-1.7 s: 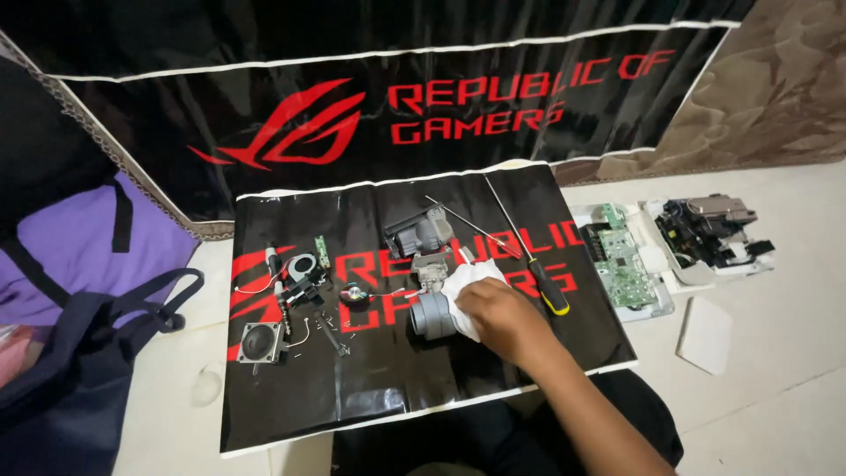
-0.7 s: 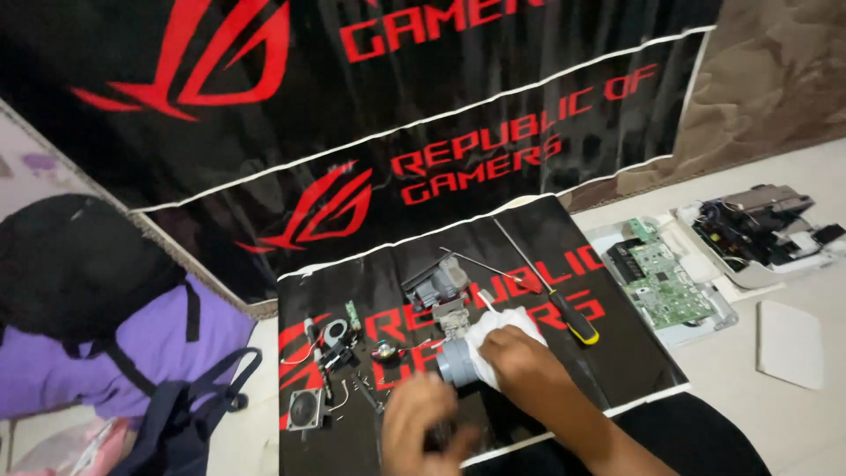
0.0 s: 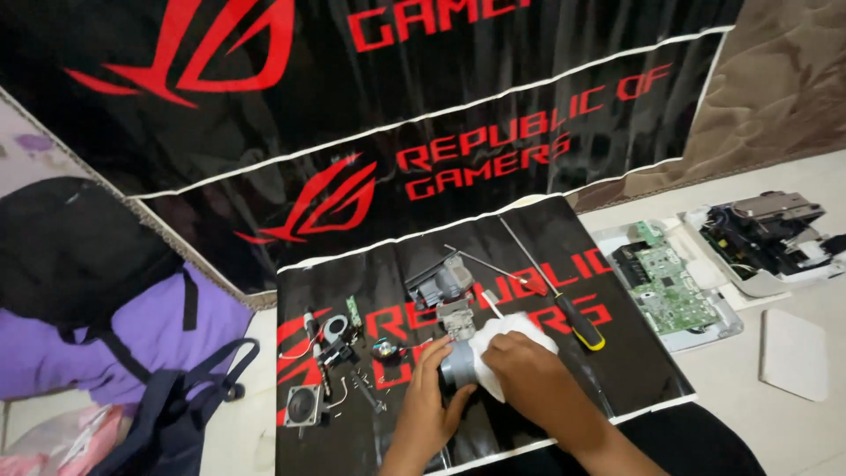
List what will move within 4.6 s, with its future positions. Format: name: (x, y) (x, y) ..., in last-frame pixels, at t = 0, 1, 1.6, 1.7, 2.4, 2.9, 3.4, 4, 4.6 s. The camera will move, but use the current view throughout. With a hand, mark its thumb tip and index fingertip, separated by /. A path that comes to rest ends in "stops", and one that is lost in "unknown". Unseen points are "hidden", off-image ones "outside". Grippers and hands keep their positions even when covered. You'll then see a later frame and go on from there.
right hand: (507, 365)/(495, 371) (496, 356)/(494, 362) (504, 353)/(500, 358) (503, 352)/(500, 360) (501, 353)/(499, 363) (522, 343)/(516, 344) (528, 356)/(517, 355) (518, 337)/(514, 348) (505, 363)/(498, 363)

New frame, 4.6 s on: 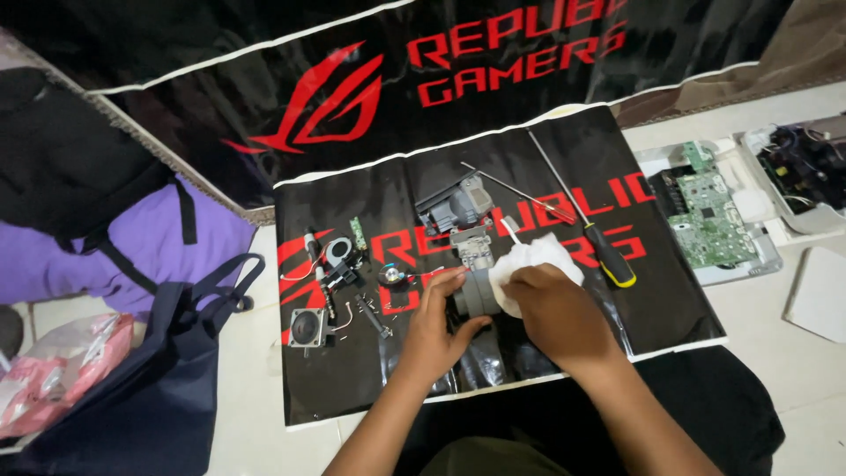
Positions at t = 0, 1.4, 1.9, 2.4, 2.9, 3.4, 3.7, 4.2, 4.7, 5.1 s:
white tissue: (531, 267) (509, 235) (509, 234) (514, 215) (492, 238) (481, 241) (479, 241) (480, 238) (484, 239) (520, 222)
gray projector lens assembly: (485, 288) (496, 305) stops
white and pink toothbrush: (513, 233) (513, 233) (513, 233) (546, 266) (524, 256) stops
left hand: (489, 318)/(464, 278) (478, 332)/(474, 292) (476, 332)/(475, 292) (480, 334)/(475, 292) stops
right hand: (518, 294)/(510, 293) (517, 235)/(497, 234) (519, 240)/(495, 244) (527, 219)/(509, 217) (494, 246)/(498, 251) (487, 250)/(493, 248) (487, 247)/(495, 248) (489, 248)/(492, 245) (492, 247)/(486, 242) (525, 229)/(529, 214)

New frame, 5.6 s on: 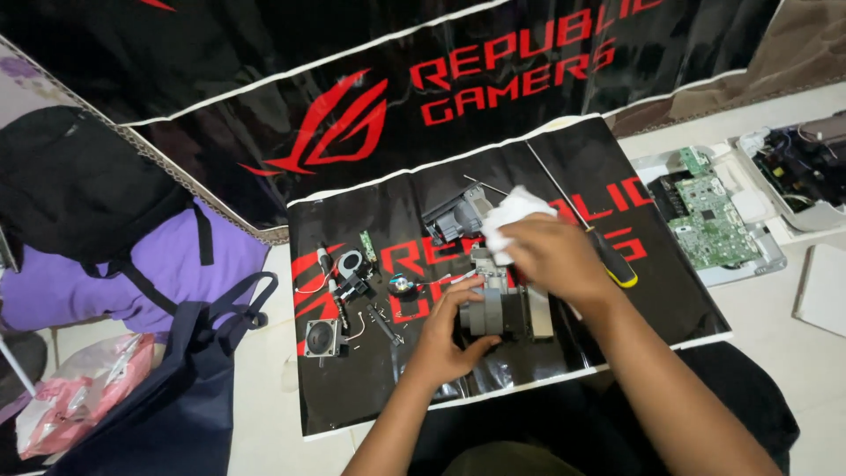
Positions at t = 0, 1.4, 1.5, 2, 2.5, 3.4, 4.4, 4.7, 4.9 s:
white tissue: (513, 218) (552, 301) (553, 297) (552, 295) (552, 297) (553, 293) (541, 324) stops
right hand: (513, 244)/(508, 230) (548, 329)/(537, 313) (548, 331)/(534, 314) (551, 335)/(530, 312) (555, 330)/(538, 308) (547, 319)/(536, 303) (543, 328)/(528, 307) (541, 328)/(529, 317) (543, 325)/(537, 323)

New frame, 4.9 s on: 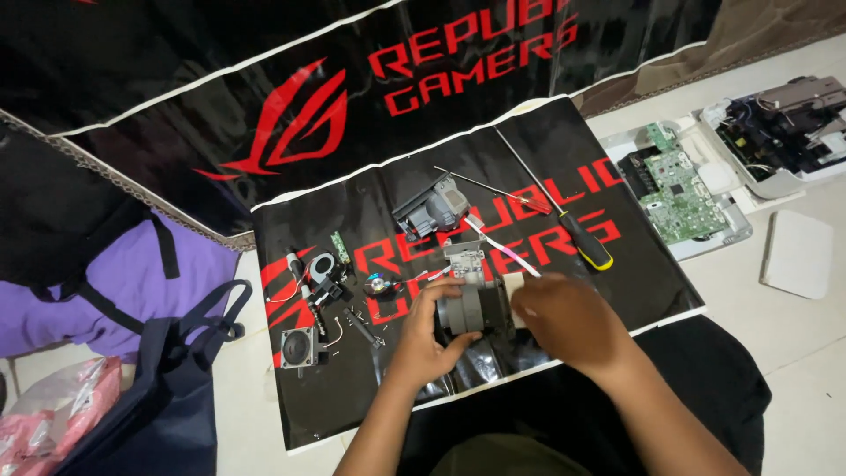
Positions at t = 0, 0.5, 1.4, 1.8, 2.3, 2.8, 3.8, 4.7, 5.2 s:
white tissue: (524, 312) (533, 307) (521, 291) (515, 284) (517, 280) (527, 310) (531, 304) (525, 290) (524, 294)
left hand: (480, 334)/(459, 296) (479, 334)/(458, 295) (477, 333)/(457, 295) (477, 333)/(458, 295) (479, 332)/(458, 294) (477, 331)/(457, 292) (478, 333)/(457, 293) (479, 332)/(457, 292) (442, 302)/(446, 294)
right hand: (525, 313)/(518, 311) (528, 313)/(519, 314) (534, 310)/(526, 308) (526, 305)/(519, 308) (524, 298)/(518, 297) (524, 307)/(513, 302) (528, 308)/(512, 297) (524, 306)/(516, 283) (522, 296)/(513, 278)

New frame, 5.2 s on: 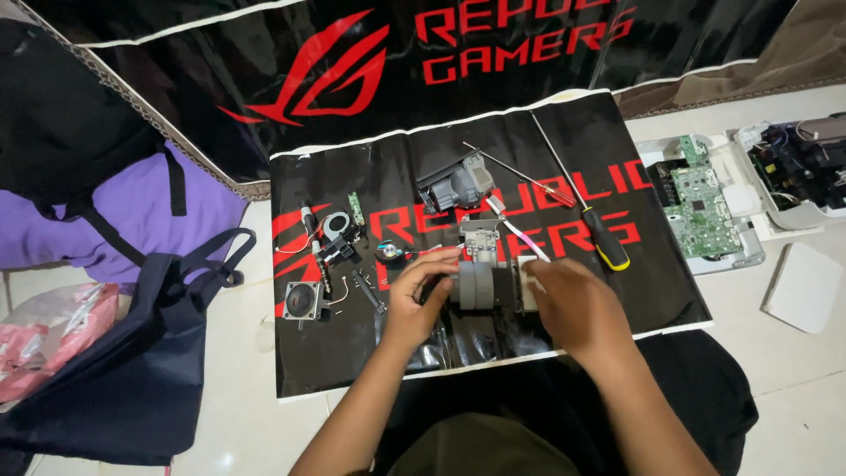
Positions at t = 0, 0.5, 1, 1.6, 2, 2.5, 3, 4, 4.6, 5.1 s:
left hand: (455, 279)/(460, 272) (460, 281)/(461, 275) (463, 281)/(461, 278) (460, 280)/(459, 280) (460, 281)/(460, 281) (461, 281)/(459, 281) (460, 279)/(460, 282) (483, 313)/(457, 261) (471, 297)/(457, 260) (474, 305)/(459, 265)

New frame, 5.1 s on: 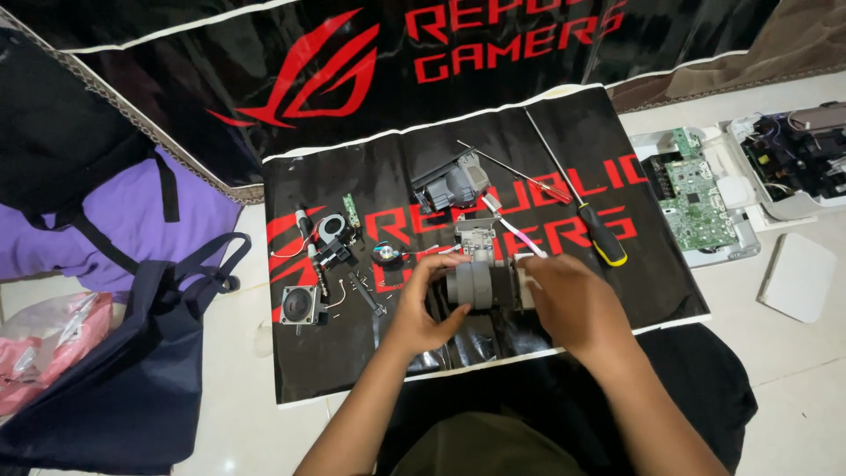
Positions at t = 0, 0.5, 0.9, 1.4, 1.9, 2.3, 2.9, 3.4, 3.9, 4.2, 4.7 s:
white tissue: (533, 284) (532, 287) (533, 288) (534, 287) (534, 288) (530, 291) (500, 290) (499, 279) (505, 261) (510, 257) (479, 292)
left hand: (473, 307)/(457, 266) (471, 296)/(451, 254) (464, 288)/(449, 250) (471, 301)/(453, 251) (472, 299)/(452, 252) (475, 305)/(459, 251) stops
right hand: (528, 291)/(521, 270) (531, 289)/(525, 273) (531, 289)/(524, 272) (532, 290)/(526, 274) (533, 290)/(524, 274) (530, 290)/(521, 271) (512, 295)/(493, 277) (513, 280)/(499, 267) (485, 288)/(463, 263) (481, 293)/(460, 271) (480, 297)/(463, 278)

